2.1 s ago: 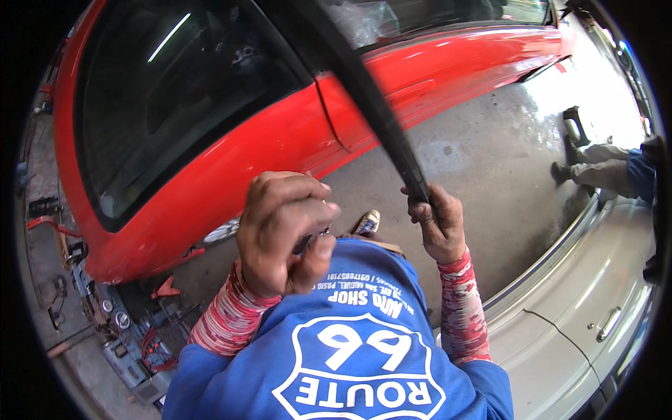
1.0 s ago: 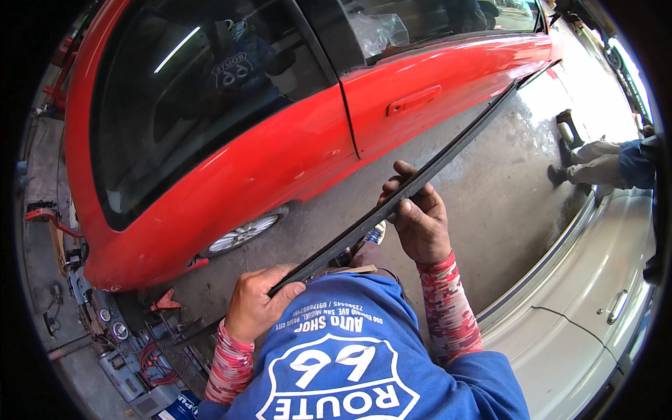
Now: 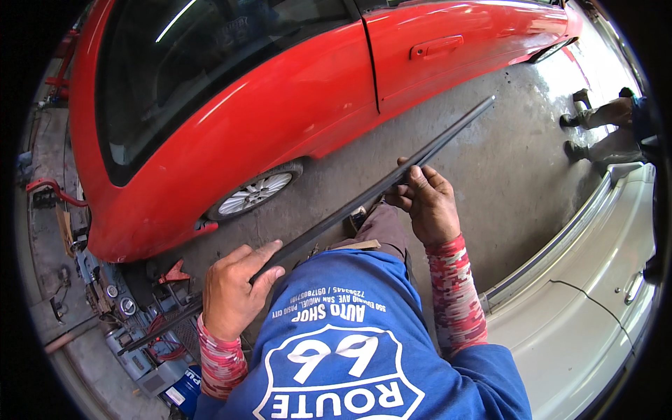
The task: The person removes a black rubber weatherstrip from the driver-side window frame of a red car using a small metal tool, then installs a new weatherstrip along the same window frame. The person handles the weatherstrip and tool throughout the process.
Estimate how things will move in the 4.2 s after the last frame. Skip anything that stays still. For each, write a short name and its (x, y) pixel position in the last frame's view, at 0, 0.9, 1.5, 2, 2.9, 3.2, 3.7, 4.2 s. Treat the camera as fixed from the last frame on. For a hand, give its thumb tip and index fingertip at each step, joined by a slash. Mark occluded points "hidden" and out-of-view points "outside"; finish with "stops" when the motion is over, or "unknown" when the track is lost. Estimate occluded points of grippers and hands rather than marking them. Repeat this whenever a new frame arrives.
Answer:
long black rubber weatherstrip: (313, 233) (325, 232) (318, 238) (316, 236) (315, 248) (317, 240) (335, 226) (337, 220)
left hand: (279, 270)/(275, 241) (286, 272)/(283, 246) (286, 270)/(282, 248) (285, 268)/(282, 247) (289, 273)/(285, 250) (291, 269)/(288, 247) (307, 253)/(310, 224) (294, 249)/(303, 234)
right hand: (416, 166)/(401, 165) (424, 178)/(412, 179) (418, 180)/(404, 180) (414, 178)/(398, 182) (423, 183)/(403, 173) (418, 182)/(410, 167) (430, 168)/(425, 159) (437, 162)/(413, 155)

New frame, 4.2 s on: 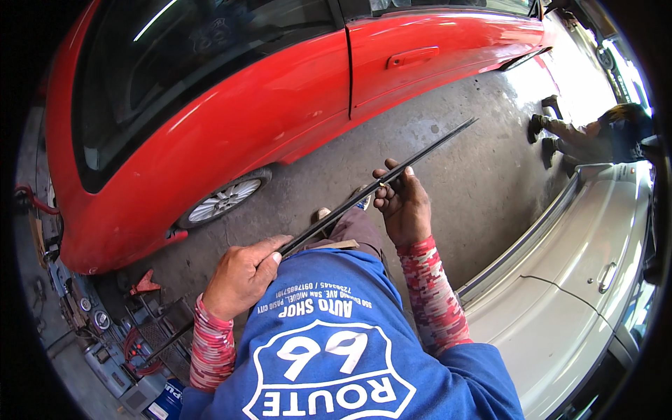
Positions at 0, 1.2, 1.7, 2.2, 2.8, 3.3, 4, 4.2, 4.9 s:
long black rubber weatherstrip: (317, 227) (305, 232) (297, 237) (298, 233) (444, 157) (490, 56) hidden hidden hidden
left hand: (277, 257)/(284, 242) (265, 262)/(260, 246) (265, 261)/(262, 242) (266, 259)/(263, 242) (392, 202)/(396, 183) (451, 80)/(446, 59) unknown
right hand: (412, 169)/(388, 162) (398, 184)/(387, 170) (391, 183)/(376, 175) (388, 183)/(375, 174) (500, 126)/(486, 113) (580, 44)/(560, 22) (429, 99)/(427, 104) (427, 161)/(425, 166) (423, 81)/(422, 87)

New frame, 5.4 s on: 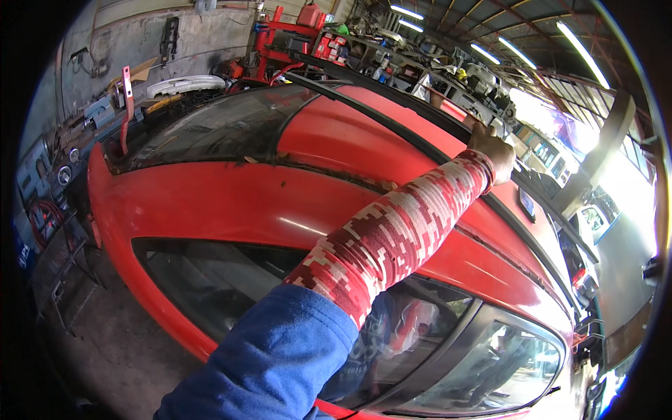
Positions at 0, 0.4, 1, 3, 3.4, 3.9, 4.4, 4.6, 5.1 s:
long black rubber weatherstrip: (481, 143) (454, 149) (442, 155) hidden hidden hidden hidden hidden hidden
small metal clip: hidden hidden hidden hidden (77, 185) (91, 158) (120, 157) hidden hidden
left hand: (501, 166)/(499, 164) (481, 166)/(483, 162) (461, 166)/(467, 160) (98, 358)/(103, 360) (63, 289)/(65, 292) (77, 221)/(79, 222) (105, 152)/(107, 157) (126, 140)/(128, 144) (138, 144)/(138, 145)
right hand: outside outside outside (114, 286)/(118, 287) (75, 187)/(79, 185) (90, 157)/(93, 157) (119, 154)/(123, 159) (136, 142)/(141, 146) (191, 97)/(196, 99)

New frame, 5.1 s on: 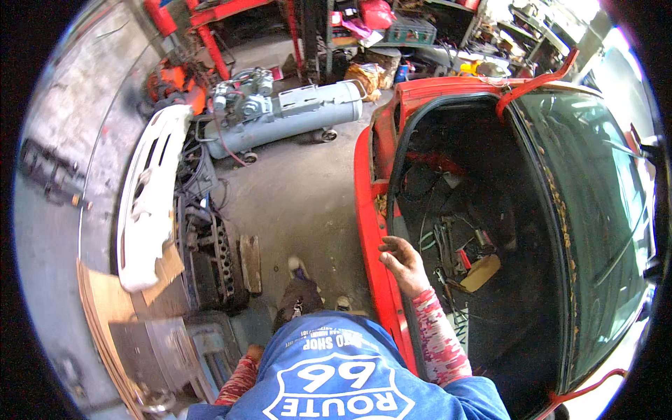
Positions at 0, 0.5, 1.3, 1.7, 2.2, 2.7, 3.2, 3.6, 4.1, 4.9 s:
small metal clip: hidden hidden hidden (482, 14) (564, 53) hidden hidden hidden (548, 83) (467, 31)
left hand: (265, 351)/(262, 349) (228, 198)/(229, 201) (307, 90)/(302, 92) (391, 69)/(389, 72) (415, 45)/(408, 50) (459, 63)/(452, 66) (504, 79)/(496, 81) (506, 91)/(501, 89) (545, 85)/(546, 88) (471, 30)/(469, 31)
right hand: (380, 257)/(383, 241) (337, 132)/(343, 128) (401, 51)/(404, 54) (483, 15)/(486, 17) (562, 51)/(564, 54) (631, 131)/(634, 137) (632, 147)/(634, 149) (611, 99)/(613, 102) (548, 82)/(548, 84) (465, 30)/(466, 34)

